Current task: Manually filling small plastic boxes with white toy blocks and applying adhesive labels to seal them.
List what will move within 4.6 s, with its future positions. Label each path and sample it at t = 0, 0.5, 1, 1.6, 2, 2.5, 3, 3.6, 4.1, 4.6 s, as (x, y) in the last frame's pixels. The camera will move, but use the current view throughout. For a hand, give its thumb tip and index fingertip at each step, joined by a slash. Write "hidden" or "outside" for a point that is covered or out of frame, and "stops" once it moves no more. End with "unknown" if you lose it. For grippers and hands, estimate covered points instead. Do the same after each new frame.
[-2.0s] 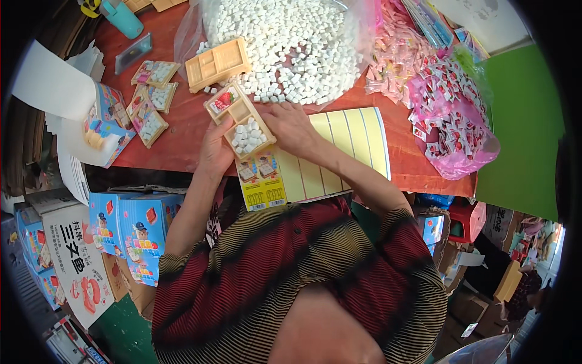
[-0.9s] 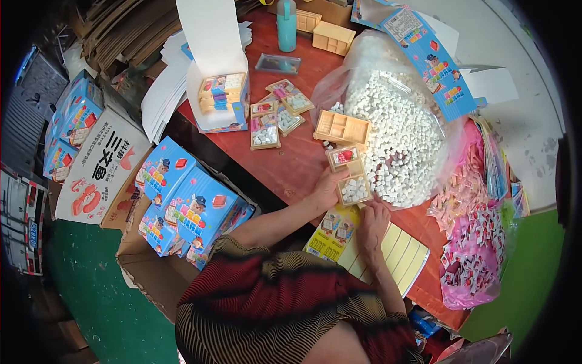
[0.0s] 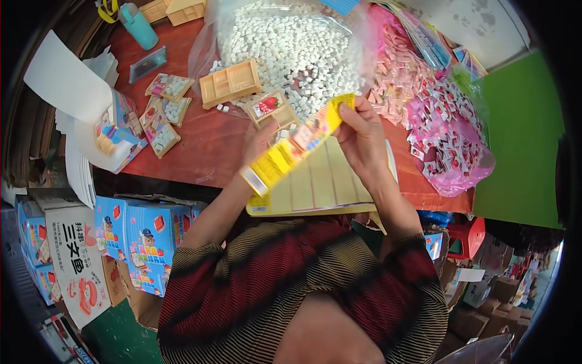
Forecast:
beige compartment box with white blocks and red packet: (276, 116) (288, 128) (287, 127) (288, 128) (286, 130) (292, 140) (306, 130) (301, 178) (192, 107) (158, 99)
yellow printed label strip: (298, 144) (292, 121) (288, 129) (299, 130) (280, 136) (281, 135) (294, 126) (225, 115) (185, 111) (173, 113)
left hand: (277, 123)/(273, 109) (282, 130)/(281, 119) (276, 127)/(278, 119) (285, 126)/(282, 112) (279, 129)/(278, 114) (273, 116)/(284, 116) (290, 136)/(275, 124) (283, 169)/(289, 161) (199, 108)/(185, 98) (175, 98)/(164, 95)
right hand: (348, 108)/(345, 102) (334, 102)/(334, 101) (331, 103)/(330, 100) (311, 114)/(324, 99) (307, 121)/(307, 112) (308, 129)/(297, 129) (321, 134)/(308, 129) (305, 176)/(300, 160) (273, 117)/(271, 108) (256, 91)/(257, 90)

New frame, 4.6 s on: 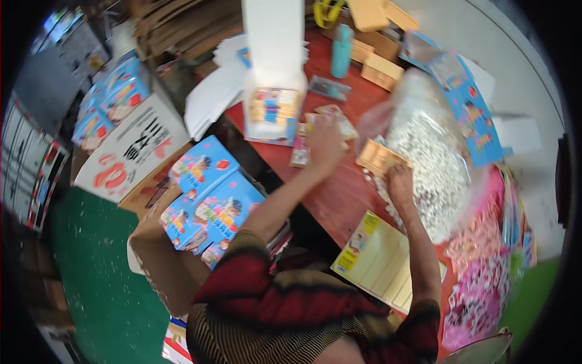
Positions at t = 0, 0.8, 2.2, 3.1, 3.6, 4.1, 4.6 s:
beige compartment box with white blocks and red packet: (335, 124) (331, 142) stops
yellow printed label strip: (337, 143) (323, 132) stops
beige compartment tray: hidden (402, 165) (412, 178) (417, 174) (394, 190) (402, 173) (406, 167)
empty beige compartment tray: (382, 159) (407, 163) (413, 174) (372, 142) (359, 138) stops
left hand: (337, 132)/(332, 122) (408, 178)/(410, 176) (400, 194)/(398, 194) (397, 170)/(397, 171) (395, 187)/(394, 183) (404, 170)/(401, 168) (413, 171)/(419, 173)
right hand: (389, 176)/(391, 176) (409, 189)/(410, 190) (408, 201)/(411, 203) (412, 201)/(416, 202) (415, 183)/(425, 164) (427, 177)/(431, 173) (426, 171)/(434, 166)

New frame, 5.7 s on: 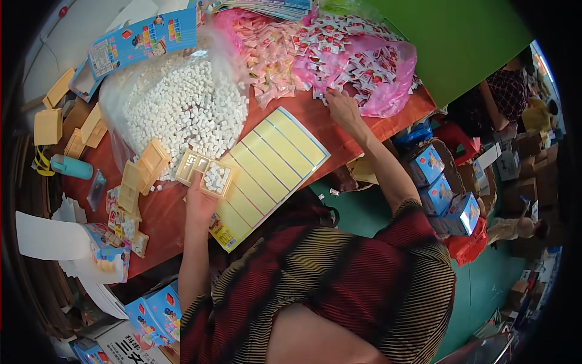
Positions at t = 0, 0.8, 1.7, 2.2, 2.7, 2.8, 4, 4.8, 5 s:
beige compartment tray: (205, 174) (205, 176) (215, 150) (216, 147) (228, 144) (227, 146) (227, 156) (218, 162) (221, 167)
handful of white blocks: (216, 177) (217, 181) (228, 157) (226, 157) (236, 155) (236, 157) (237, 166) (228, 175) (231, 179)
small red and white packet: hidden (263, 107) (265, 80) (279, 65) (215, 140) (208, 150) (198, 137) (224, 157) (225, 162)
small pale pink packet: hidden hidden hidden (277, 70) hidden hidden (216, 140) (208, 147) (211, 153)
left hand: (199, 172)/(212, 164) (199, 174)/(211, 166) (211, 148)/(218, 140) (214, 147)/(217, 139) (226, 142)/(229, 133) (224, 144)/(226, 135) (227, 156)/(230, 147) (219, 164)/(220, 153) (221, 170)/(222, 158)
right hand: (331, 101)/(330, 97) (268, 105)/(264, 96) (272, 82)/(275, 79) (277, 69)/(280, 73) (222, 124)/(214, 120) (222, 125)/(212, 120) (197, 131)/(197, 129) (179, 90)/(167, 92) (169, 92)/(163, 92)

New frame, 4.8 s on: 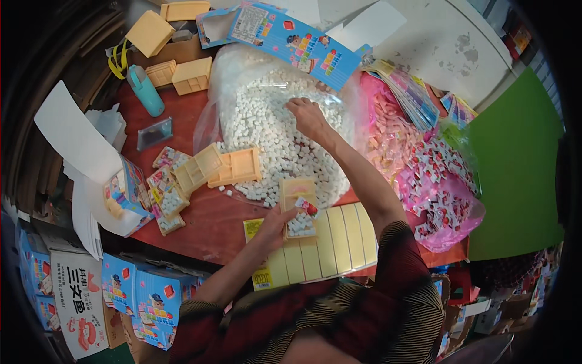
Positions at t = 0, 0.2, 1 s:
beige compartment tray: (298, 207) (297, 213) (286, 206)
handful of white blocks: (300, 224) (300, 229) (288, 220)
small red and white packet: (306, 207) (305, 211) (293, 201)
small pale pink packet: (298, 188) (297, 195) (284, 186)
clear plastic lid: (277, 84) (277, 84) (312, 148)
left hand: (300, 212)/(304, 200) (298, 217)/(302, 205) (284, 205)/(289, 197)
right hand: (301, 115)/(289, 108) (286, 107)/(280, 101) (318, 157)/(318, 157)

